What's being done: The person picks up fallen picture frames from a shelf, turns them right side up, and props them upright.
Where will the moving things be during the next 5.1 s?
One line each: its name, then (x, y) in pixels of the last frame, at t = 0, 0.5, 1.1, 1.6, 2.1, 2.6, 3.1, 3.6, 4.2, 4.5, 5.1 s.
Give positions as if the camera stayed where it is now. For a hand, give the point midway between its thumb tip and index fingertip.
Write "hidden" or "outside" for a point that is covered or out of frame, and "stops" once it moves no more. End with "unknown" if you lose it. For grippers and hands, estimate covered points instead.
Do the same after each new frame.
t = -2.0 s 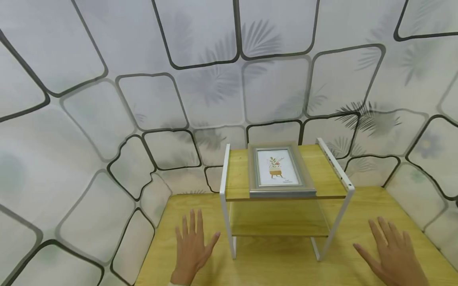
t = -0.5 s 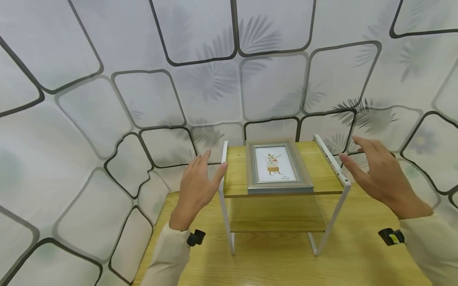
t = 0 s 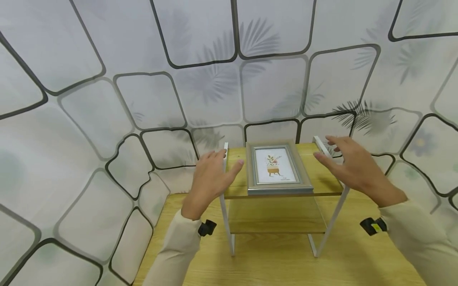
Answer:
silver picture frame with plant print: (276, 167) (276, 167) (276, 167) (274, 166) (274, 166) (277, 164) (277, 161) (276, 157) (275, 152) (274, 149) (273, 145)
left hand: (234, 155) (246, 165) (250, 176) (249, 176) (249, 175) (251, 173) (253, 171) (255, 166) (247, 163) (250, 156) (249, 149)
right hand: (322, 147) (303, 149) (296, 166) (294, 168) (293, 167) (295, 166) (292, 160) (294, 155) (293, 147) (293, 144) (294, 139)

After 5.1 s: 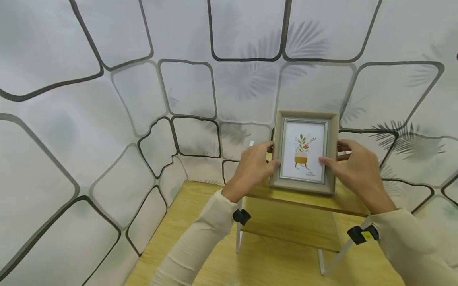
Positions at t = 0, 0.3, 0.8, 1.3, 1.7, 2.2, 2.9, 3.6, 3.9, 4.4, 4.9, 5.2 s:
silver picture frame with plant print: (304, 152) (306, 150) (309, 147) (310, 145) (313, 145) (313, 145) (312, 144) (311, 143) (310, 143) (309, 146) stops
left hand: (278, 152) (279, 151) (279, 149) (281, 147) (281, 148) (281, 148) (281, 148) (283, 154) (285, 157) (288, 161) (294, 163) (298, 166)
right hand: (328, 150) (330, 149) (332, 146) (334, 146) (337, 146) (349, 126) (300, 109) (291, 110) (289, 111) (290, 112) (297, 114) (299, 115)

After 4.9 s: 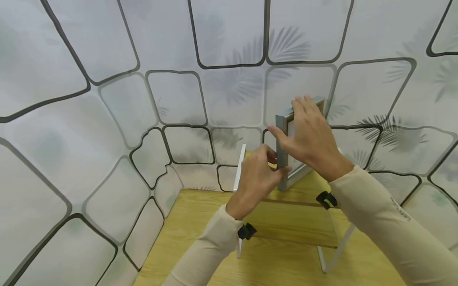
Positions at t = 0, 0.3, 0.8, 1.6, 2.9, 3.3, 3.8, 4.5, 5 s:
silver picture frame with plant print: (298, 145) (300, 145) (301, 145) (303, 146) (311, 147) stops
left hand: (283, 163) (287, 165) (292, 168) (297, 170) (301, 178) (302, 178) (299, 178) (289, 178) (281, 174)
right hand: (282, 115) (284, 116) (286, 116) (291, 118) (302, 119) (302, 118) (302, 120) (300, 120) (297, 120)

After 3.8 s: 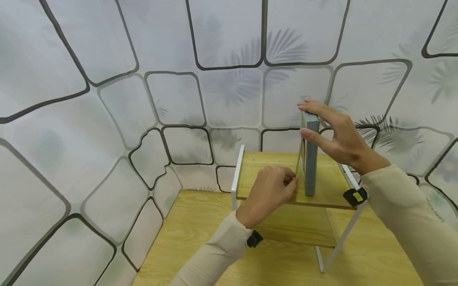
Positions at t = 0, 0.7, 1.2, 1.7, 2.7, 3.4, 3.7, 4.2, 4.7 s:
silver picture frame with plant print: (309, 148) (308, 148) (306, 148) (304, 148) (299, 150) (297, 150) (297, 151) (295, 150) (294, 148)
left hand: (296, 178) (287, 178) (279, 174) (272, 171) (272, 175) (271, 176) (270, 176) (268, 172) (285, 179)
right hand: (299, 120) (297, 120) (294, 120) (288, 120) (278, 122) (275, 124) (274, 124) (280, 114) (285, 99)

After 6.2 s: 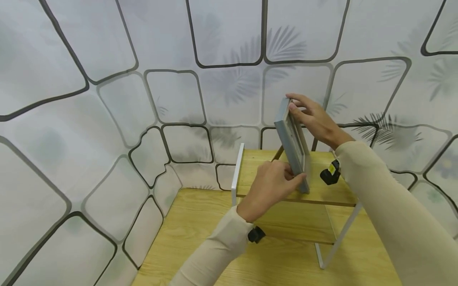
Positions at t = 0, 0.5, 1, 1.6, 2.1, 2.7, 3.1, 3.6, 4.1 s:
left hand: (301, 177) (297, 178) (291, 174) (287, 173) (281, 169) (274, 164) (272, 161) (270, 157) (269, 156)
right hand: (287, 101) (290, 101) (292, 101) (295, 101) (300, 101) (309, 102) (315, 102) (320, 103) (322, 102)

